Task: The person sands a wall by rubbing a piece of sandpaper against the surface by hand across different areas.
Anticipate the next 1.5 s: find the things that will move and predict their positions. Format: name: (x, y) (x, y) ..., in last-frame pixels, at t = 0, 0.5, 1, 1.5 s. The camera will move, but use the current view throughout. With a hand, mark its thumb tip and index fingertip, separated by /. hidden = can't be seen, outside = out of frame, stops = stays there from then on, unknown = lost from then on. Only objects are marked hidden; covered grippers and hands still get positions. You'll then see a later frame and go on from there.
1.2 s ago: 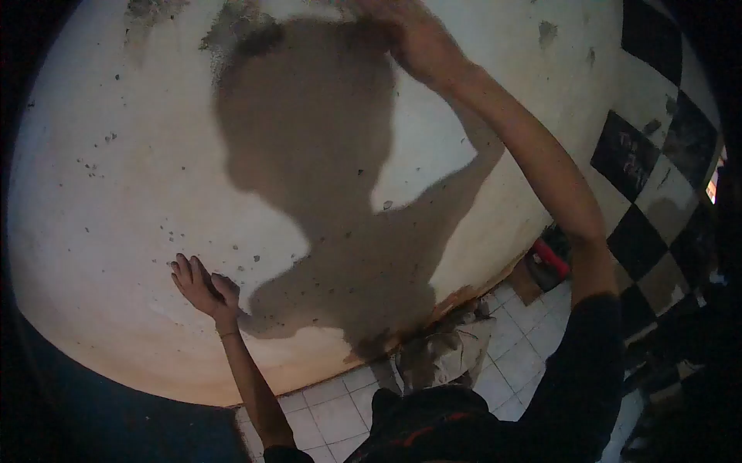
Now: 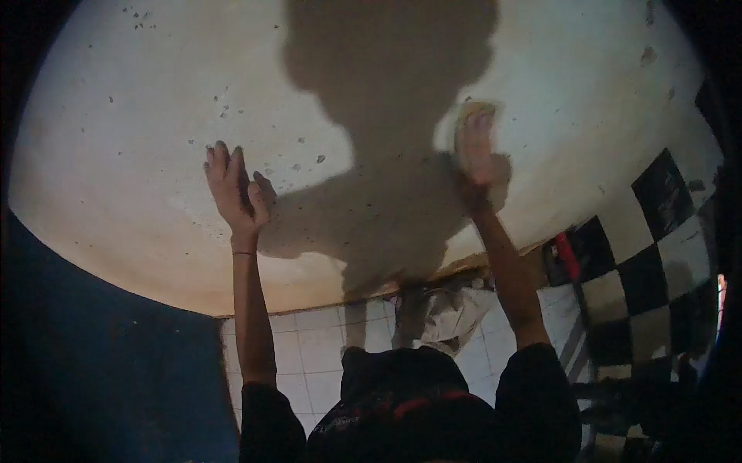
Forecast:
yellowish piece of sandpaper: (473, 116) (347, 178) (426, 180) (369, 210)
left hand: (250, 180)/(231, 151) (206, 199)/(187, 181) (205, 196)/(190, 191) (202, 197)/(183, 184)
right hand: (446, 158)/(451, 130) (355, 196)/(348, 175) (401, 194)/(417, 172) (379, 214)/(386, 196)

